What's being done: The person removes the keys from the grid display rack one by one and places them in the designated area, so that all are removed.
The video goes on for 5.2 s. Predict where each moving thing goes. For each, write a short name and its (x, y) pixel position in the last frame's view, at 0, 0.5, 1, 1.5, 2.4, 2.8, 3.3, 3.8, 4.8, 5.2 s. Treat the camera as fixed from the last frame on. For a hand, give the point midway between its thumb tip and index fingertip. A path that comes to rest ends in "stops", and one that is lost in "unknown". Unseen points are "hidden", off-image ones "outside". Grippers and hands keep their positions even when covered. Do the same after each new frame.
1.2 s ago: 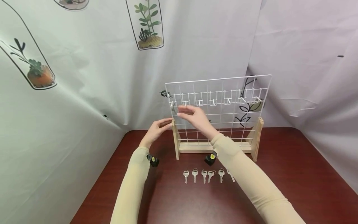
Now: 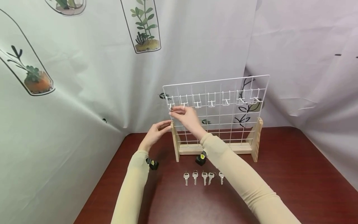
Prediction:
silver key with ring: (171, 112) (171, 115) (170, 117) (170, 117) (170, 117) (178, 120) (196, 120) (216, 120) (240, 136) (244, 151)
right hand: (167, 111) (168, 113) (167, 114) (166, 113) (167, 114) (176, 117) (194, 117) (215, 117) (239, 135) (245, 149)

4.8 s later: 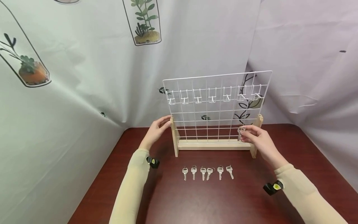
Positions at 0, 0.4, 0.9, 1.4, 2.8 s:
silver key with ring: (240, 133) (243, 147) (241, 164) (241, 170) (241, 172)
right hand: (239, 131) (244, 145) (240, 163) (239, 170) (240, 172)

